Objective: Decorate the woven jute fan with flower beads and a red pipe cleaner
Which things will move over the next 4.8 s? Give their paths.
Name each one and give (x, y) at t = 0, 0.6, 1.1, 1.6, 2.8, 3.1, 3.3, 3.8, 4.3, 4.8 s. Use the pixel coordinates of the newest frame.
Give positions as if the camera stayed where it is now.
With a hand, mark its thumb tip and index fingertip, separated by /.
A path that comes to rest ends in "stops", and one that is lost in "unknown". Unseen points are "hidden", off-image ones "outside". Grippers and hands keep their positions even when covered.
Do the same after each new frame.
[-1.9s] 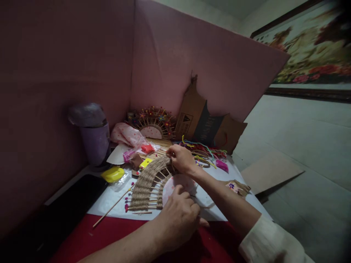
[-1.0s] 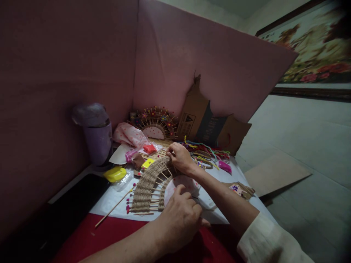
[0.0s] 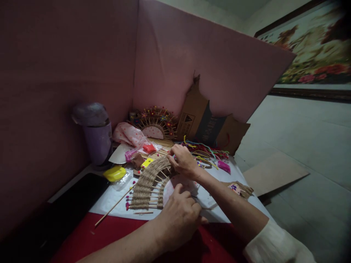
woven jute fan with flower decorations: (163, 180) (163, 180) (163, 180) (163, 180) (171, 171) (192, 148) (190, 142) (162, 141) stops
left hand: (207, 221)/(195, 217) (207, 221)/(196, 218) (204, 219)/(194, 217) (205, 212)/(194, 213) (186, 183)/(193, 178) (186, 189)/(192, 195) (189, 177)/(184, 171) (176, 161)/(173, 162) (175, 161)/(172, 162) (176, 164)/(174, 164)
right hand: (169, 155)/(170, 157) (177, 159)/(175, 160) (225, 124)/(224, 127) (287, 160)/(293, 160) (198, 176)/(199, 177) (211, 163)/(212, 164) (208, 160)/(209, 161) (227, 166)/(232, 162) (271, 136)/(266, 142) (232, 155)/(224, 157)

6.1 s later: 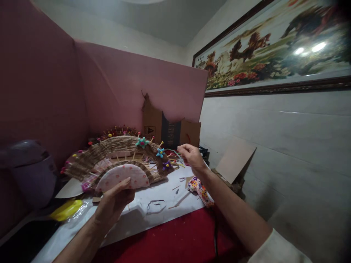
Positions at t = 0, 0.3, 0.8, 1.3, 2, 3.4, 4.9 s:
woven jute fan with flower decorations: (121, 164) (122, 164) (127, 166) (127, 166) (136, 170) (135, 171) (140, 176)
left hand: (132, 181)/(129, 181) (133, 181)/(130, 183) (135, 183)/(133, 185) (134, 181)/(132, 185) (139, 186)/(134, 194) (139, 185)/(136, 195) (144, 194)/(143, 199)
right hand: (177, 147)/(180, 150) (230, 131)/(234, 142) (171, 146)/(172, 155) (172, 154)/(176, 157) (167, 149)/(167, 150) (207, 146)/(208, 149) (170, 156)/(164, 156)

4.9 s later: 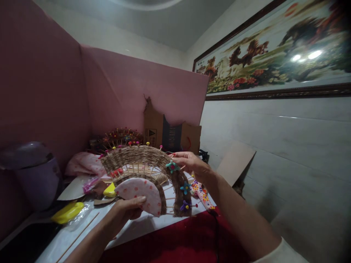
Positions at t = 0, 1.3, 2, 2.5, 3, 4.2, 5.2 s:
woven jute fan with flower decorations: (143, 179) (149, 202) (157, 208) (158, 206) (156, 207) (151, 203) (154, 206)
left hand: (146, 197)/(145, 201) (121, 190)/(112, 182) (158, 178)/(157, 182) (158, 177)/(156, 182) (155, 177)/(156, 182) unknown
right hand: (172, 159)/(167, 159) (161, 177)/(163, 180) (163, 179)/(162, 181) (163, 180)/(162, 181) (162, 181)/(161, 181) (163, 182)/(163, 181) (163, 181)/(164, 181)

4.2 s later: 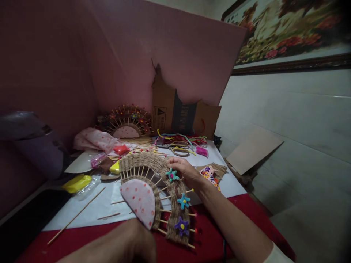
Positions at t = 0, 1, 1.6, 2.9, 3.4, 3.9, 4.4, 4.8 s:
woven jute fan with flower decorations: (154, 187) (157, 191) (155, 187) (156, 188) (158, 194) (158, 196) (157, 193) (157, 190)
right hand: (168, 167)/(168, 166) (168, 167)/(169, 166) (170, 165)/(170, 164) (169, 166)/(163, 164) (164, 176)/(170, 173) (164, 180)/(166, 178) (167, 167)/(168, 168) (170, 157)/(168, 162)

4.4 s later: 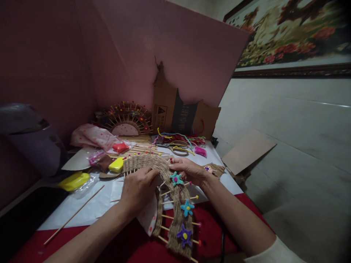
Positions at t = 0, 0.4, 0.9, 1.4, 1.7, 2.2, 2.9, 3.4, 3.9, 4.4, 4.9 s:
left hand: (156, 176)/(156, 178) (158, 166)/(160, 164) (161, 159)/(160, 161) (161, 158)/(157, 162) (160, 158)/(157, 161) (159, 158)/(156, 160) (152, 168)/(154, 168) (156, 169)/(154, 171) (155, 166)/(153, 169) (155, 164)/(154, 168) (153, 168)/(153, 171)
right hand: (169, 166)/(169, 167) (171, 156)/(168, 161) (166, 153)/(165, 161) (161, 153)/(166, 160) (159, 154)/(164, 160) (160, 154)/(165, 163) (161, 169)/(170, 168) (162, 169)/(171, 168) (161, 168)/(169, 169) (162, 168)/(169, 169) (161, 168)/(165, 171)

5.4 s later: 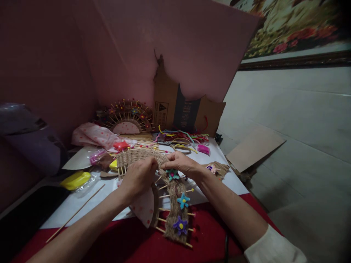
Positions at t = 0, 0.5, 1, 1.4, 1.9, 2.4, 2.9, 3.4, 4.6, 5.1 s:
left hand: (154, 164)/(154, 169) (155, 166)/(155, 170) (154, 167)/(155, 171) (154, 167)/(155, 170) (154, 166)/(155, 171) (155, 168)/(157, 170) (155, 168)/(156, 172) (155, 162)/(152, 169) (157, 167)/(157, 171) (142, 158)/(143, 159)

